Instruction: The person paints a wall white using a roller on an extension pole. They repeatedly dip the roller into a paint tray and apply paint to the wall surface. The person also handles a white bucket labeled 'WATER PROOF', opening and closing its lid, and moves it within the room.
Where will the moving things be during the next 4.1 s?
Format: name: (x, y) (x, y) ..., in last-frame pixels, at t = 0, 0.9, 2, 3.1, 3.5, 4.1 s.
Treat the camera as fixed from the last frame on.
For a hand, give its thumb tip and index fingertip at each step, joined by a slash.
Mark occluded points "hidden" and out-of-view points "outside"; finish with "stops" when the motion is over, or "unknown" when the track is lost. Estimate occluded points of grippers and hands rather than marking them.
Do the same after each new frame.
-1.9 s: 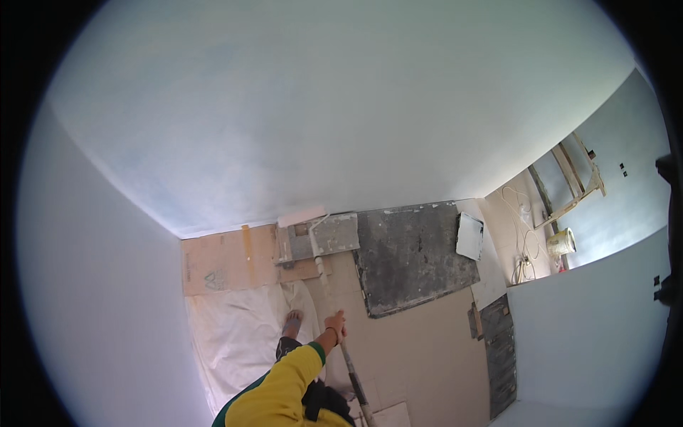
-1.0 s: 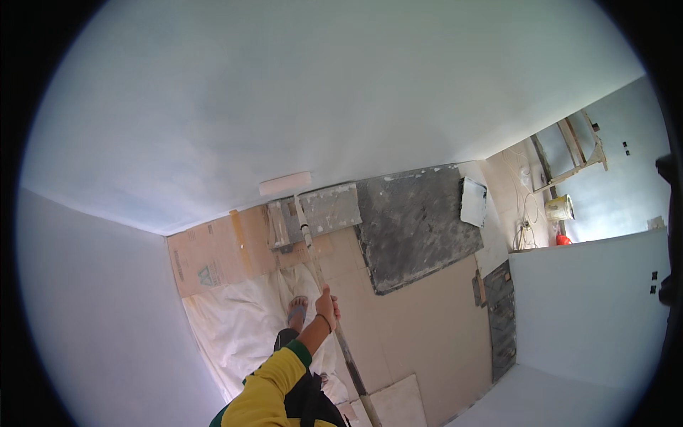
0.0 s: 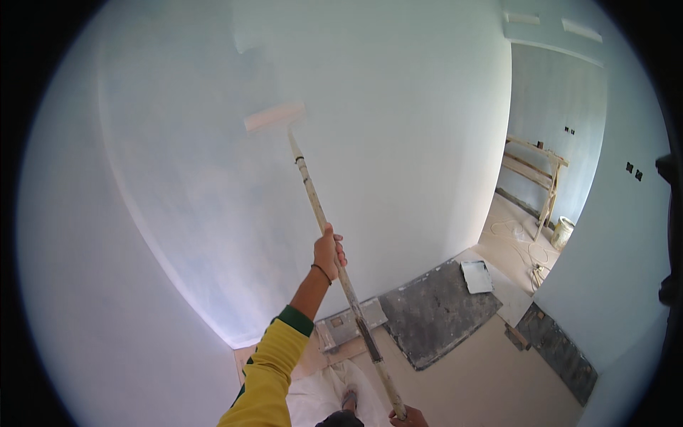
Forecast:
paint roller on extension pole: (368, 339) (372, 293) (401, 375) (437, 370) (436, 346) (410, 224)
left hand: (328, 224)/(340, 238) (332, 178)/(344, 194) (368, 342)/(376, 347) (401, 317)/(407, 325) (401, 268)/(408, 277) (376, 119)/(383, 128)
right hand: (393, 416)/(393, 414) (392, 370)/(397, 374) (427, 405)/(440, 409) (462, 413)/(468, 416) (454, 396)/(459, 398) (431, 305)/(432, 313)

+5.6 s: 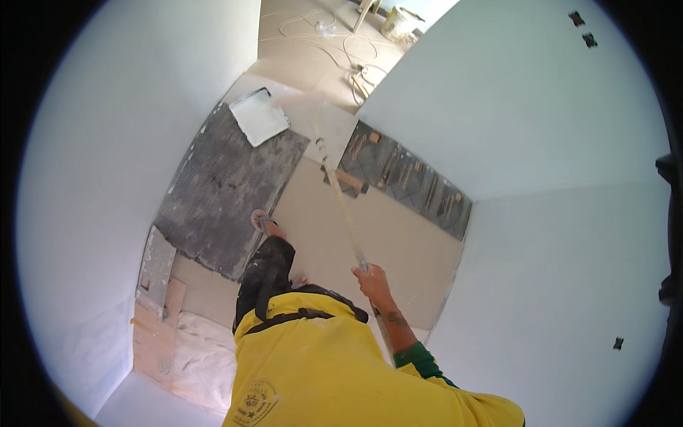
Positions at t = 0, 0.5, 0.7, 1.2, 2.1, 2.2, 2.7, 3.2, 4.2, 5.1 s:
paint roller on extension pole: (363, 264) (332, 184) (329, 170) (330, 156) (346, 178) (340, 175) (364, 177) (352, 160) (331, 146) (110, 342)
left hand: (56, 212)/(53, 168) (153, 78)/(150, 59) unknown
right hand: (354, 271)/(362, 281) (331, 189)/(333, 192) (328, 172)/(331, 167) (315, 139)/(315, 135) (317, 154)/(319, 150) (312, 148)/(313, 145) (331, 151)/(332, 147) (320, 135)/(321, 129) (339, 160)/(335, 148) (176, 326)/(166, 316)

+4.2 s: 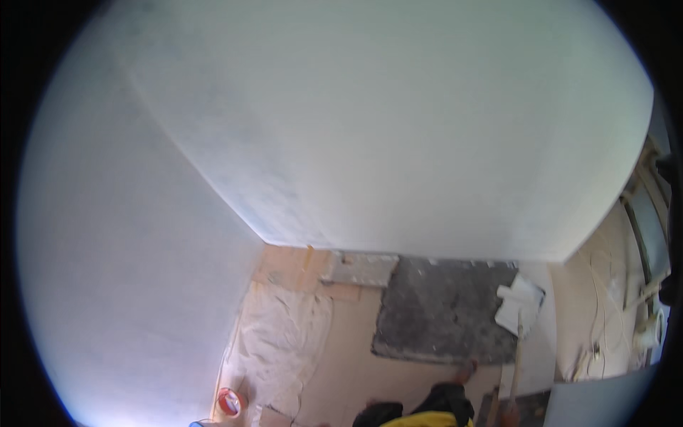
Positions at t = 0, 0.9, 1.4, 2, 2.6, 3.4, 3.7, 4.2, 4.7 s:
paint roller on extension pole: (513, 393) (280, 244) (200, 201) (215, 223) (207, 205) (182, 227) (199, 286) (214, 314) (194, 264)
left hand: outside (298, 282)/(297, 276) (294, 291)/(295, 289) (294, 316)/(297, 316) (307, 323)/(307, 326) (317, 323)/(324, 321) (313, 331)/(321, 329) (313, 331)/(321, 331) (323, 349)/(329, 348)
right hand: (502, 406)/(512, 397) (312, 317)/(319, 305) (198, 213)/(203, 199) (193, 197)/(199, 182) (212, 232)/(224, 206) (248, 240)/(248, 222) (245, 252)/(244, 238) (237, 256)/(236, 249) (261, 310)/(262, 299)

